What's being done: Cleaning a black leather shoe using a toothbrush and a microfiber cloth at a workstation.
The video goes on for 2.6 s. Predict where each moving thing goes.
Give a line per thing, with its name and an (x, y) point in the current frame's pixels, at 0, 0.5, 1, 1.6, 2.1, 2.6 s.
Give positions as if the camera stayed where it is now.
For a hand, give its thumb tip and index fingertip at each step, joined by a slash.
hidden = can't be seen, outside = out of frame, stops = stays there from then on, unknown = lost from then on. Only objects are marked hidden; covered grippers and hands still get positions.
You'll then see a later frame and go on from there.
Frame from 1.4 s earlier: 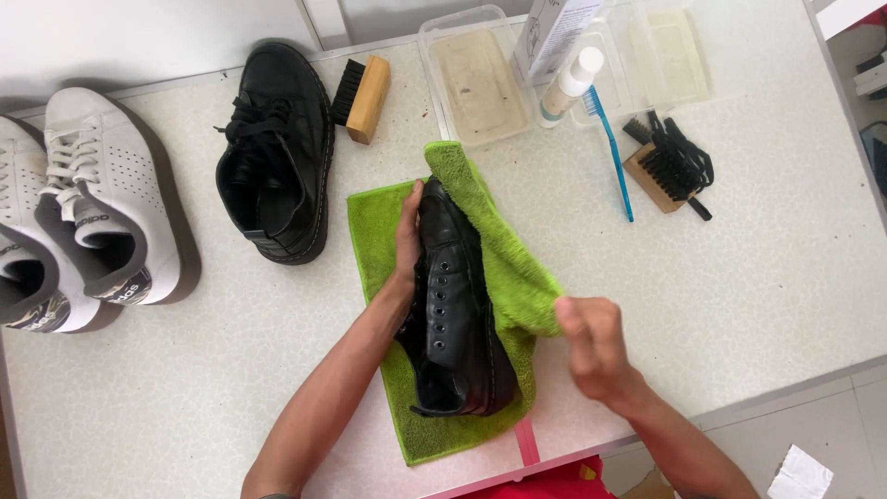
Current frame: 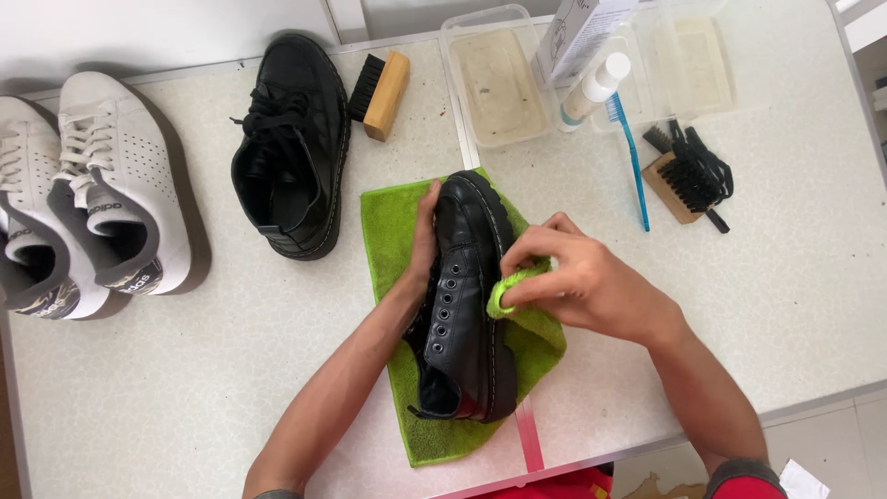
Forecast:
green microfiber cloth: (524, 327) (525, 321) (519, 328) (525, 302) (527, 289) (529, 301)
right hand: (507, 296)/(503, 307) (505, 280)/(499, 273) (508, 287)/(494, 297) (531, 243)/(520, 275) (527, 236)/(518, 254) (537, 255)/(511, 265)

